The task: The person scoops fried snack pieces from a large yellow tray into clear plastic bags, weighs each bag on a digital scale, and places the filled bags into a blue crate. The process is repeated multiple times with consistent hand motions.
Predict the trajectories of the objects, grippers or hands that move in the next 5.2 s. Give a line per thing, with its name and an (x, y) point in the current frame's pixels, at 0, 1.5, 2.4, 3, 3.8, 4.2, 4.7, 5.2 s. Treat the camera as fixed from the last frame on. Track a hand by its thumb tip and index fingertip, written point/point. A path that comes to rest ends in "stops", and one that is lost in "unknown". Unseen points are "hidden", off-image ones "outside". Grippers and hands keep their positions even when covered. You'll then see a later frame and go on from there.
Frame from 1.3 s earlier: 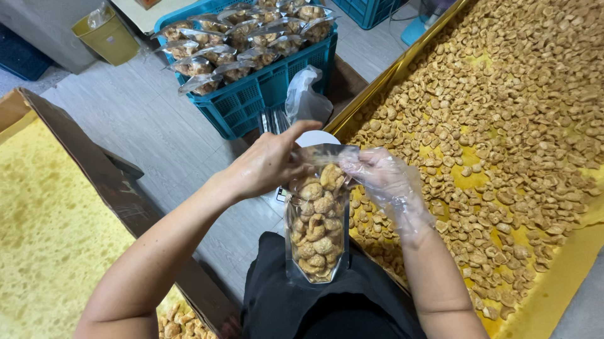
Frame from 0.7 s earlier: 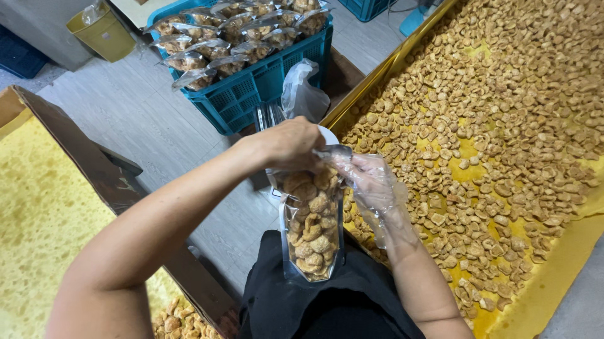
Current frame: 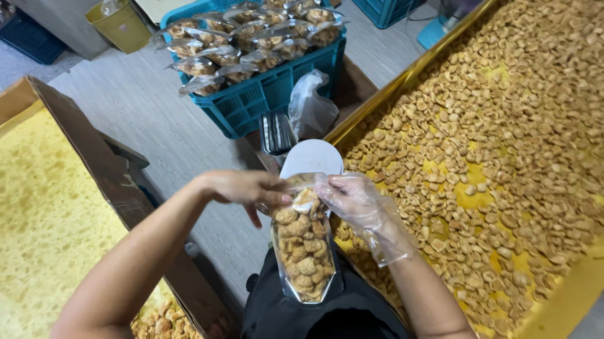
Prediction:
clear plastic snack pouch: (304, 240) (197, 36) hidden hidden hidden hidden hidden hidden
clear plastic snack pouch: hidden hidden (254, 166) (143, 314) outside outside outside outside
left hand: (289, 198)/(297, 195) (262, 140)/(260, 144) (246, 174)/(248, 176) (183, 320)/(176, 309) outside outside outside outside
right hand: (316, 188)/(311, 191) (305, 140)/(305, 139) (271, 160)/(267, 156) (181, 311)/(188, 308) outside outside outside outside

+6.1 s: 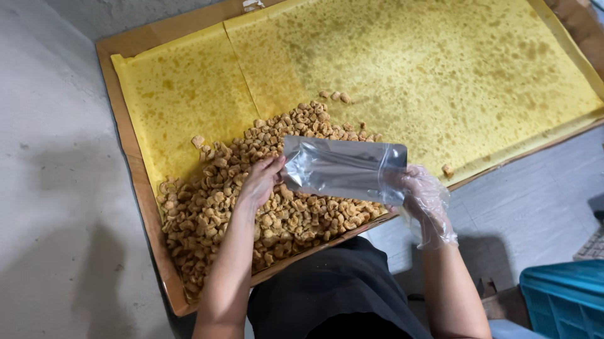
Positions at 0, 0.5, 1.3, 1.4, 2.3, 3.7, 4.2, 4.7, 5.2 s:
clear plastic snack pouch: (343, 169) (323, 93) (262, 132) (268, 131) (265, 141) (309, 146) (294, 146) (297, 145) (335, 139)
handful of fried snack pieces: hidden hidden hidden hidden hidden hidden hidden (341, 135) (359, 100)
left hand: (282, 157)/(287, 160) (307, 120)/(317, 108) (252, 150)/(252, 126) (256, 146)/(256, 122) (257, 159)/(255, 127) (310, 154)/(296, 132) (293, 156)/(281, 134) (298, 161)/(285, 129) (346, 153)/(322, 124)
right hand: (398, 183)/(386, 175) (340, 84)/(324, 86) (293, 154)/(287, 135) (299, 160)/(289, 139) (300, 157)/(299, 147) (363, 107)/(379, 109) (322, 158)/(323, 145) (333, 136)/(329, 129) (369, 96)/(354, 88)

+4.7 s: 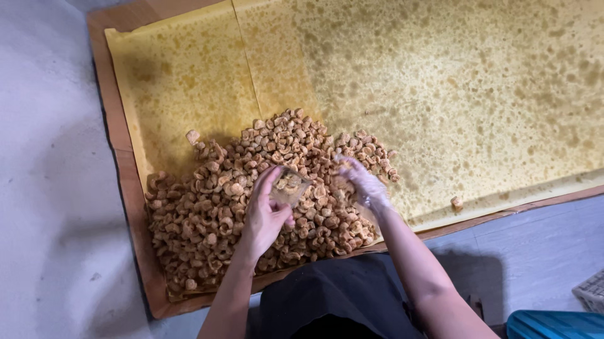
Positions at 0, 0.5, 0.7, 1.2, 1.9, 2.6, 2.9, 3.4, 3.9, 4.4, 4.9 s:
clear plastic snack pouch: (290, 187) (336, 180) (339, 177) (333, 199) (292, 209) (301, 204) (329, 195) (333, 190) (319, 192) (295, 187) (314, 198)
handful of fried snack pieces: (345, 169) (365, 164) (359, 162) hidden hidden hidden hidden hidden hidden hidden hidden
left hand: (288, 205)/(278, 167) (346, 198)/(323, 161) (344, 195)/(322, 162) (326, 209)/(323, 178) (289, 227)/(280, 187) (300, 222)/(294, 183) (335, 208)/(317, 172) (336, 206)/(321, 171) (311, 200)/(310, 171) (287, 202)/(281, 170) (305, 217)/(305, 174)
right hand: (336, 171)/(334, 157) (377, 165)/(363, 144) (370, 161)/(373, 145) (409, 139)/(402, 135) (333, 198)/(351, 179) (354, 185)/(357, 160) (359, 189)/(361, 159) (368, 169)/(368, 158) (421, 150)/(422, 146) (377, 158)/(400, 148) (353, 172)/(352, 167)

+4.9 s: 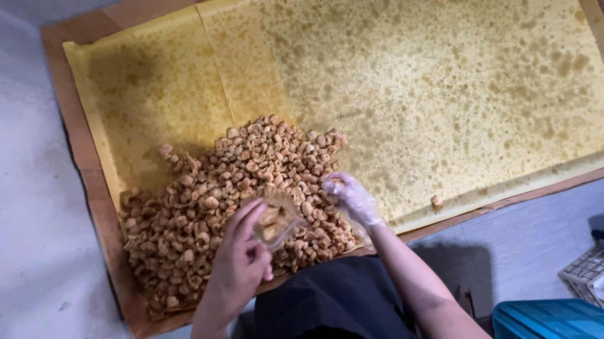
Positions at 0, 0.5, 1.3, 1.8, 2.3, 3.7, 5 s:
clear plastic snack pouch: (277, 221) (299, 209) (283, 224) (271, 225) (279, 262) outside outside
handful of fried snack pieces: (335, 186) (301, 213) hidden hidden hidden hidden hidden
left hand: (268, 242)/(267, 196) (305, 222)/(300, 190) (268, 236)/(269, 203) (266, 242)/(263, 210) (264, 267)/(282, 238) outside outside
right hand: (324, 185)/(324, 179) (310, 215)/(303, 197) (355, 195)/(353, 186) (321, 202)/(319, 186) (351, 264)/(351, 233) outside outside

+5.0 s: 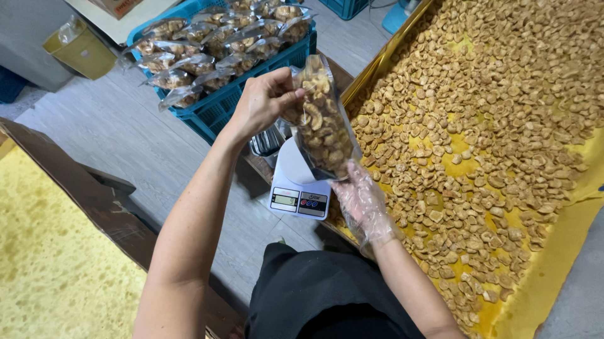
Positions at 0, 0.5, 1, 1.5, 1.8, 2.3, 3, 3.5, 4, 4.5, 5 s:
clear plastic snack pouch: (323, 118) (312, 130) (314, 134) (309, 147) (308, 145) (296, 170) (298, 214) (297, 214) (303, 214) (296, 234) (160, 31)
left hand: (301, 94)/(289, 99) (300, 98)/(301, 91) (302, 110)/(305, 105) (307, 133)/(324, 116) (308, 132)/(309, 123) (294, 141)/(288, 136) (290, 170)/(283, 170) (286, 162)/(287, 154) (269, 175)/(263, 172) (273, 188)/(280, 176) (113, 32)/outside
right hand: (352, 168)/(341, 162) (337, 169)/(326, 158) (333, 177)/(328, 165) (327, 182)/(320, 172) (327, 180)/(316, 172) (337, 177)/(327, 186) (299, 165)/(292, 158) (304, 164)/(293, 158) (316, 164)/(308, 156) (301, 182)/(294, 181) (308, 127)/(305, 119)

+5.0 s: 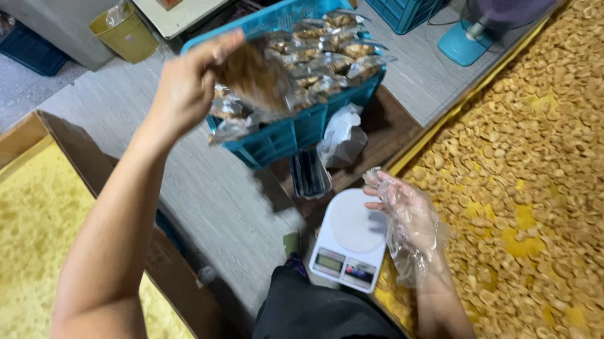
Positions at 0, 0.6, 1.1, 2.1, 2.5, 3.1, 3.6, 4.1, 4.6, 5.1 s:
clear plastic snack pouch: (253, 77) (263, 43) (246, 44) hidden hidden hidden hidden hidden hidden hidden
clear plastic snack pouch: hidden hidden hidden (260, 217) (318, 317) outside outside outside outside outside
left hand: (205, 75)/(241, 40) (253, 43)/(262, 26) (288, 174)/(285, 172) (254, 208)/(257, 207) (306, 276)/(310, 285) outside outside outside outside outside
right hand: (386, 188)/(378, 173) (359, 195)/(357, 192) (351, 179)/(345, 171) (285, 195)/(274, 176) (281, 264)/(250, 250) outside outside outside outside outside

